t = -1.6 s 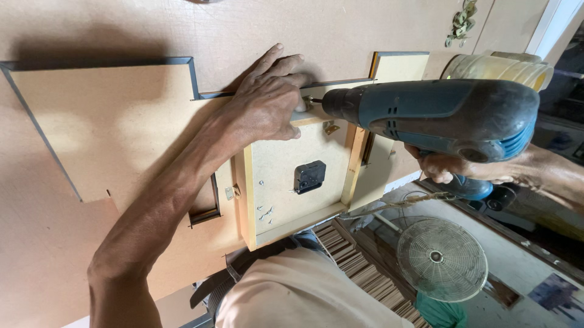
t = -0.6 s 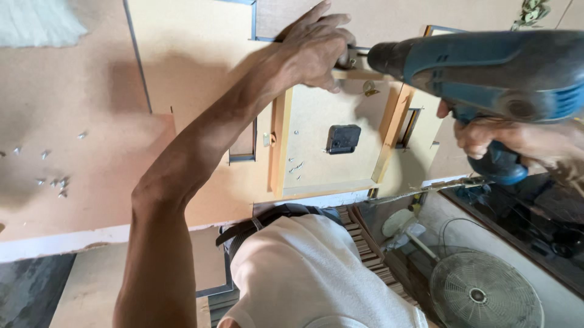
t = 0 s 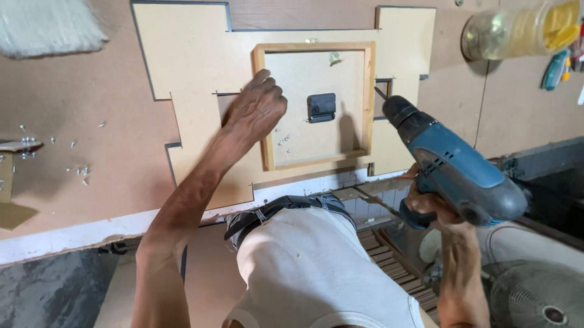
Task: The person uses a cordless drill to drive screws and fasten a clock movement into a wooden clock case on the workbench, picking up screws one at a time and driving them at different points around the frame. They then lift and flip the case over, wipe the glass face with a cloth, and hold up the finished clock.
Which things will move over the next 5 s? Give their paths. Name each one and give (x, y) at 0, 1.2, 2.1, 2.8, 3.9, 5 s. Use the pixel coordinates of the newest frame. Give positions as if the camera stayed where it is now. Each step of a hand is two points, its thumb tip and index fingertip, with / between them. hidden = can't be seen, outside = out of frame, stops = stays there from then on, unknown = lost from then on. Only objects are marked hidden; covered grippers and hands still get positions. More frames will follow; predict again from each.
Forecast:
blue cordless drill: (452, 169) (440, 177) (418, 193) (432, 189) (375, 149) (378, 143)
small brass angle bracket: (248, 114) (248, 114) (248, 114) (248, 114) (261, 107) hidden
small silver screw: hidden (316, 114) (311, 133) (312, 145) (261, 112) (268, 105)
left hand: (270, 100)/(270, 108) (312, 116)/(313, 109) (308, 135)/(311, 130) (309, 143)/(313, 136) (281, 134)/(260, 111) (254, 123)/(248, 113)
right hand: (414, 200)/(410, 165) (440, 201)/(406, 184) (403, 228)/(384, 200) (417, 236)/(395, 200) (367, 197)/(349, 167) (362, 197)/(350, 166)

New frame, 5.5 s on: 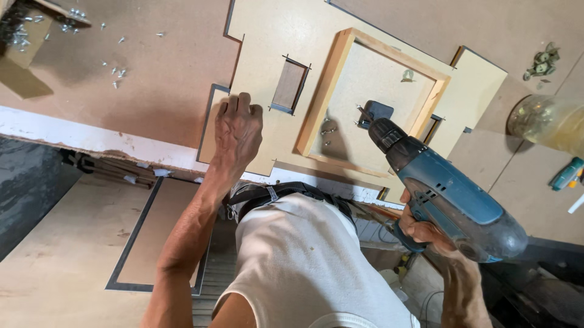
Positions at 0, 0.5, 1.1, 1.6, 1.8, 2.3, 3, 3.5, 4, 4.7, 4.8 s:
blue cordless drill: (447, 193) (446, 192) (450, 188) (454, 190) (457, 189) (458, 181) (395, 163) (389, 165) (385, 168) (379, 190) (378, 193)
small brass angle bracket: hidden hidden hidden (304, 96) (309, 90) (316, 91) (321, 96) (327, 101) (328, 103) (326, 108) (325, 109)
small silver screw: (359, 107) (357, 106) (361, 102) (367, 99) (374, 99) (369, 95) (324, 98) (328, 102) (329, 104) (331, 117) (330, 119)
left hand: (248, 121)/(251, 113) (246, 112)/(250, 109) (245, 115)/(244, 121) (300, 101)/(299, 91) (308, 91)/(302, 88) (332, 123)/(313, 102) (333, 141)/(320, 103) (339, 148)/(325, 109) (340, 151)/(327, 111) (336, 166)/(325, 115) (335, 167)/(323, 115)
right hand: (406, 228)/(406, 196) (411, 229)/(405, 194) (410, 225)/(405, 190) (407, 227)/(409, 193) (410, 224)/(412, 193) (420, 220)/(413, 186) (380, 188)/(370, 180) (371, 192)/(365, 183) (365, 203)/(366, 186) (360, 222)/(362, 206) (359, 225)/(361, 208)

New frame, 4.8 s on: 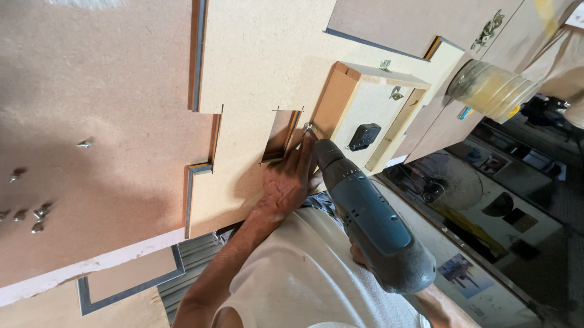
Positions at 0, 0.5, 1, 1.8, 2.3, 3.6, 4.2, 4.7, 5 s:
blue cordless drill: (372, 213) (364, 207) (401, 213) (427, 207) (394, 202) (368, 189) (355, 182) (367, 168) (374, 167)
left hand: (320, 177)/(305, 133) (314, 174)/(305, 129) (304, 157)/(309, 148) (307, 146)/(306, 152) (342, 139)/(345, 132) (376, 144)/(374, 139) (365, 141)/(365, 139) (376, 141)/(376, 139) (378, 140)/(377, 138)
right hand: (364, 250)/(358, 226) (361, 246)/(356, 223) (371, 225)/(371, 208) (408, 212)/(408, 194) (399, 214)/(378, 199) (356, 212)/(362, 185) (353, 199)/(343, 180) (376, 177)/(352, 175) (377, 179)/(361, 176)

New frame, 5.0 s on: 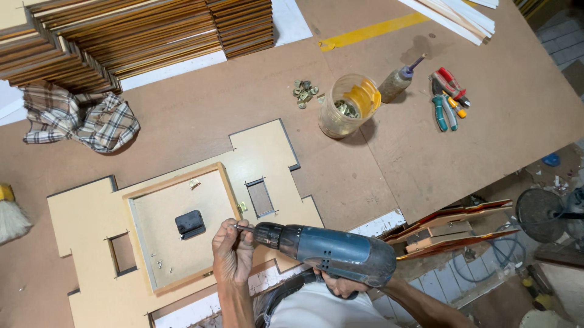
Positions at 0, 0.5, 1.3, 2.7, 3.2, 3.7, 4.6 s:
blue cordless drill: (330, 251) (352, 246) (375, 227) (334, 216) (330, 219) (340, 221) (339, 219)
small silver screw: (237, 227) (250, 213) (268, 206) (259, 212) (261, 214) (269, 214) (268, 214)
left hand: (230, 225)/(236, 224) (245, 213)/(249, 210) (250, 218)/(235, 202) (286, 232)/(260, 218) (282, 232)/(263, 222) stops
right hand: (347, 264)/(323, 270) (370, 250)/(329, 263) (377, 263)/(355, 250) (337, 248)/(328, 238) (337, 251)/(326, 241) (352, 220)/(339, 241) (350, 244)/(339, 241)

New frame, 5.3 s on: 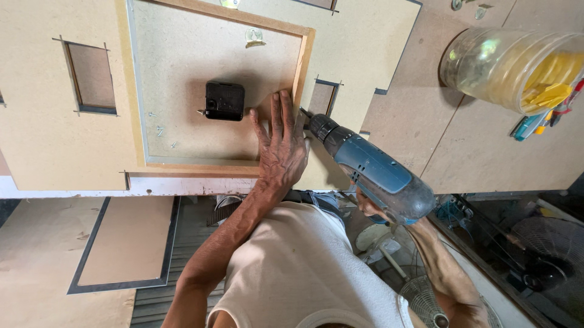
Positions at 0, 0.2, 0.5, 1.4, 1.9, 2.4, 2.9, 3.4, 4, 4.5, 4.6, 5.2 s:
blue cordless drill: (372, 169) (373, 168) (375, 169) (373, 167) (372, 166) (368, 167) (377, 165) (390, 169) (409, 191) (370, 229) (351, 232) (316, 223)
left hand: (300, 135)/(296, 112) (301, 135)/(295, 112) (301, 136)/(293, 112) (300, 136)/(290, 113) (299, 139)/(287, 109) (298, 139)/(289, 112) (301, 142)/(294, 119) (298, 132)/(289, 101) (177, 112)/(178, 90) (160, 116)/(161, 108) (145, 112)/(157, 108) (152, 109)/(161, 114)
right hand: (373, 198)/(358, 187) (377, 195)/(361, 187) (375, 203)/(363, 192) (370, 202)/(357, 186) (359, 209)/(360, 200) (363, 208)/(361, 194) (376, 211)/(375, 192) (365, 211)/(365, 183) (367, 216)/(368, 188) (327, 250)/(339, 219) (311, 256)/(321, 224) (283, 255)/(290, 226)

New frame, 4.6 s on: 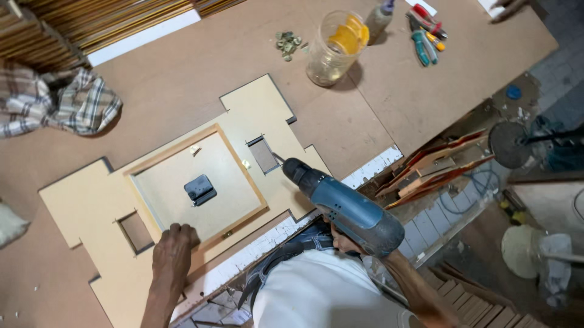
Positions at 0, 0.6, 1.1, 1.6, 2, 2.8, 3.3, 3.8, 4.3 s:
blue cordless drill: (349, 208) (326, 226) (343, 226) (357, 213) (348, 220) (345, 250) (367, 219) (351, 147) (314, 150)
small silver screw: hidden hidden hidden hidden hidden (246, 217) (266, 200) (267, 168) (252, 176)
left hand: (179, 244)/(185, 237) (182, 239)/(190, 240) (188, 228)/(186, 232) (188, 224)/(181, 235) (191, 222)/(189, 219) (242, 218)/(248, 217) (266, 199)/(269, 198) (273, 183)/(224, 159) (258, 180)/(223, 164)
right hand: (335, 249)/(326, 221) (322, 270)/(313, 246) (323, 263)/(320, 237) (333, 251)/(330, 222) (335, 253)/(328, 222) (370, 252)/(332, 256) (386, 215)/(346, 231) (371, 176)/(350, 176) (336, 168)/(317, 172)

